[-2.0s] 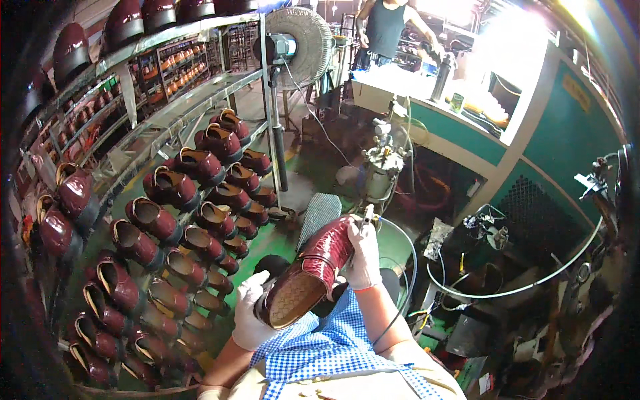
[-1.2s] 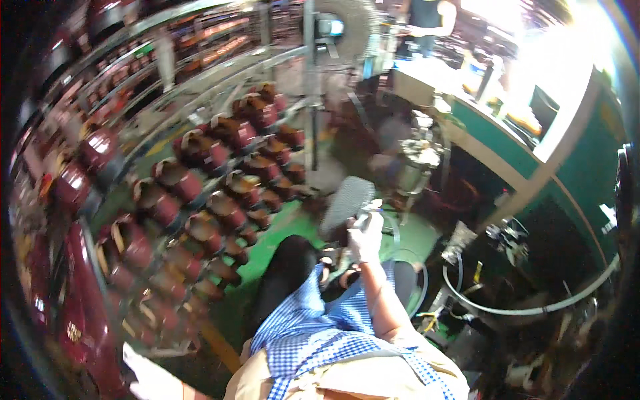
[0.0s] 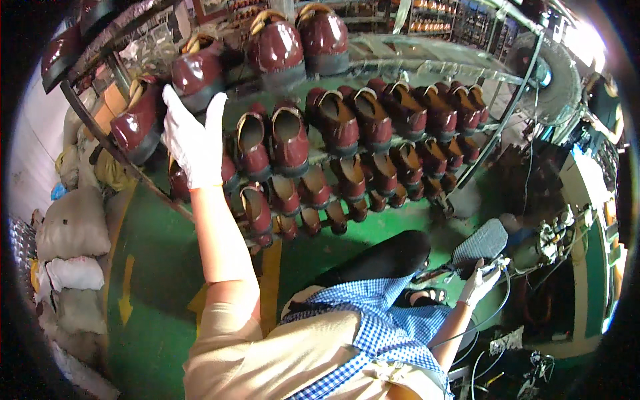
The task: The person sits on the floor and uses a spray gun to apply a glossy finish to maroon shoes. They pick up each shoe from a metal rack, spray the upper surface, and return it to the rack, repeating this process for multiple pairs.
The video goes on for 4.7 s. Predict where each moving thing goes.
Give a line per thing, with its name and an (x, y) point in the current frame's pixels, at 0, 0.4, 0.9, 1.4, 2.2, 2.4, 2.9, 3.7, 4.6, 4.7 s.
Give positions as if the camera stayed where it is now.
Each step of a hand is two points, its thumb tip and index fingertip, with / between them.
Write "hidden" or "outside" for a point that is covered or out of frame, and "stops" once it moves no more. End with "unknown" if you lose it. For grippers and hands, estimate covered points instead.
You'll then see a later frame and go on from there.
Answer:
glossy maroon loafer: (252, 145) (252, 145) (252, 145) (252, 145) (252, 145) (252, 145) (252, 124) (228, 153) (494, 239) (495, 241)
metal spray gun with hose: (492, 267) (497, 273) (499, 273) (497, 276) (496, 276) (498, 277) (490, 274) (481, 276) (472, 270) (471, 271)
left hand: (220, 97)/(163, 89) (226, 222)/(225, 218) (259, 217)/(252, 216) (310, 206)/(306, 184) (242, 193)/(236, 178) (203, 155)/(202, 146) (284, 165)/(276, 124) (243, 178)/(225, 179) (461, 267)/(458, 255) (459, 274)/(459, 263)
right hand: (481, 261)/(503, 259) (490, 264)/(500, 263) (491, 265)/(506, 265) (489, 268)/(504, 269) (487, 270)/(497, 269) (491, 271)/(500, 270) (485, 268)/(493, 269) (472, 270)/(476, 274) (464, 263)/(470, 266) (462, 266)/(468, 269)

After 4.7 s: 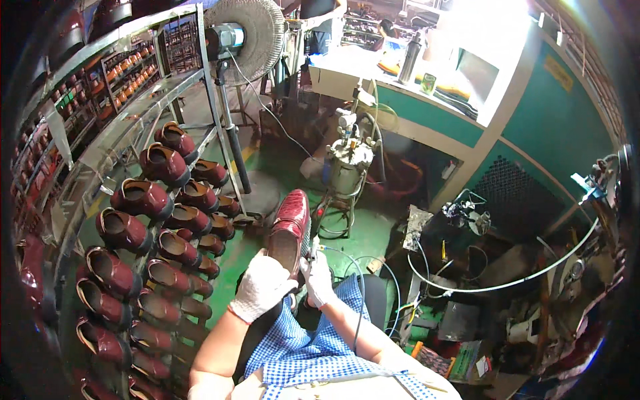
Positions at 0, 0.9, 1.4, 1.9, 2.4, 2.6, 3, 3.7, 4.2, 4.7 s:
glossy maroon loafer: (288, 233) (288, 244) (286, 248) (280, 246) (276, 247) (276, 246) (278, 245) (271, 246) (272, 246) (288, 248)
metal spray gun with hose: (312, 253) (311, 256) (322, 265) (310, 277) (304, 280) (307, 286) (333, 287) (322, 303) (321, 301) (338, 309)
grey mesh swivel shoe stand: (303, 243) (303, 243) (303, 243) (303, 243) (303, 243) (303, 243) (303, 243) (294, 253) (295, 249) (301, 248)
left hand: (293, 284)/(281, 280) (293, 301)/(272, 266) (286, 305)/(265, 264) (261, 305)/(271, 295) (254, 304)/(264, 295) (254, 306)/(265, 295) (252, 302)/(272, 295) (252, 307)/(264, 297) (260, 303)/(272, 296) (283, 294)/(301, 286)
right hand: (300, 260)/(309, 253) (298, 266)/(307, 256) (313, 275)/(317, 270) (307, 285)/(311, 279) (301, 290)/(306, 284) (303, 294)/(309, 287) (321, 291)/(323, 284) (311, 308)/(314, 301) (310, 306)/(312, 299) (326, 313)/(328, 309)

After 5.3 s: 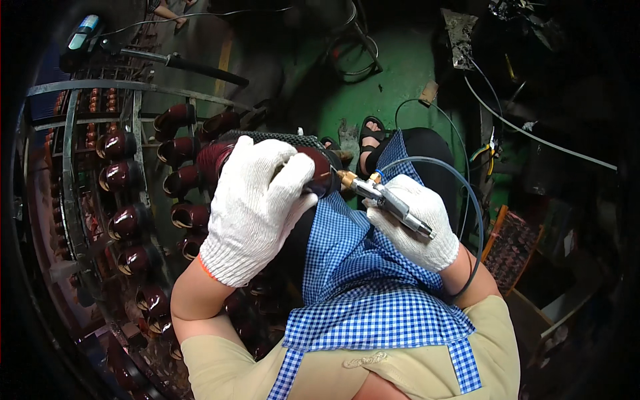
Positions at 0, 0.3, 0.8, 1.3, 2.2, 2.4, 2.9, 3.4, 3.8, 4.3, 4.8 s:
glossy maroon loafer: (262, 168) (267, 133) (249, 158) (252, 155) (247, 165) (248, 163) (248, 157) (246, 169) stops
metal spray gun with hose: (388, 202) (377, 149) (326, 134) (323, 173) (365, 217) (377, 221) (376, 163) (329, 120) (317, 145) (310, 189) (313, 233)
grey mesh swivel shoe stand: (275, 140) (280, 134) (287, 126) (287, 119) (260, 129) (253, 128) (266, 147) (279, 165) (280, 165) (282, 157) (272, 147)
left hand: (298, 201)/(310, 160) (302, 125)/(289, 96) (257, 83)/(229, 68) (230, 226)/(221, 204) (274, 228)/(287, 202) (283, 220)/(297, 184) (308, 152)/(290, 120) (279, 94)/(251, 93) (264, 87)/(235, 95) (259, 84)/(226, 89) (256, 83)/(224, 85)
right hand: (367, 214)/(373, 205) (354, 161)/(362, 151) (305, 146)/(311, 134) (310, 184)/(313, 174) (348, 233)/(355, 222) (359, 235)/(365, 224) (358, 175)/(363, 167) (311, 132)/(320, 127) (299, 156)/(306, 148) (296, 199)/(298, 186) (303, 241)/(305, 230)

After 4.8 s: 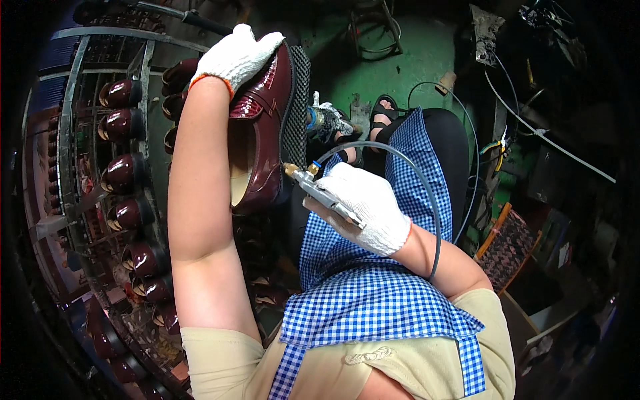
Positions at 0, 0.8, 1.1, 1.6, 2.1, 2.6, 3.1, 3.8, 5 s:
glossy maroon loafer: (258, 125) (244, 123) (192, 211) (216, 365) (178, 324) (180, 325) (180, 325) (180, 325) hidden
glossy maroon loafer: hidden (166, 306) (166, 306) (166, 306) (166, 306) (163, 302) (168, 312) (191, 276) (255, 118)
metal spray gun with hose: (324, 195) (377, 103) (354, 82) (344, 70) (339, 72) (346, 63) (345, 60) (349, 68) (342, 132)
left hand: (280, 37)/(243, 38) (268, 191)/(256, 175) (248, 261)/(229, 249) (258, 396)/outside (186, 321)/(186, 321) (176, 288)/(165, 290) (187, 303)/(186, 303) (248, 309)/(235, 298) (265, 205)/(265, 194)
right hand: (312, 203)/(315, 190) (360, 115)/(361, 102) (336, 86)/(344, 72) (329, 76)/(338, 45) (325, 80)/(331, 48) (328, 74)/(339, 42) (329, 73)/(337, 44) (335, 80)/(338, 56) (342, 146)/(347, 139)

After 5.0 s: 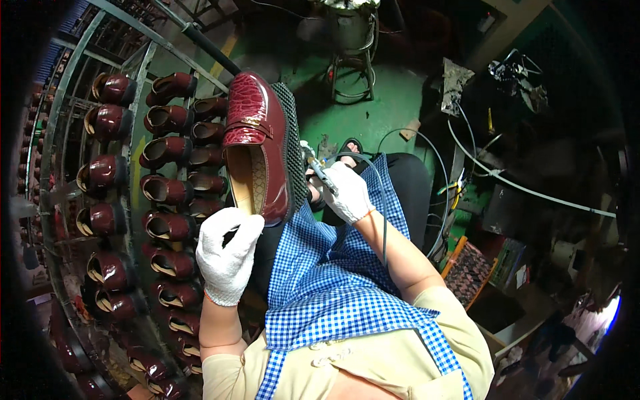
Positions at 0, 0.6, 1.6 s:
metal spray gun with hose: (319, 170) (340, 210) (340, 225)
right hand: (317, 183)/(322, 177) (327, 225)/(333, 213) (322, 238)/(334, 230)

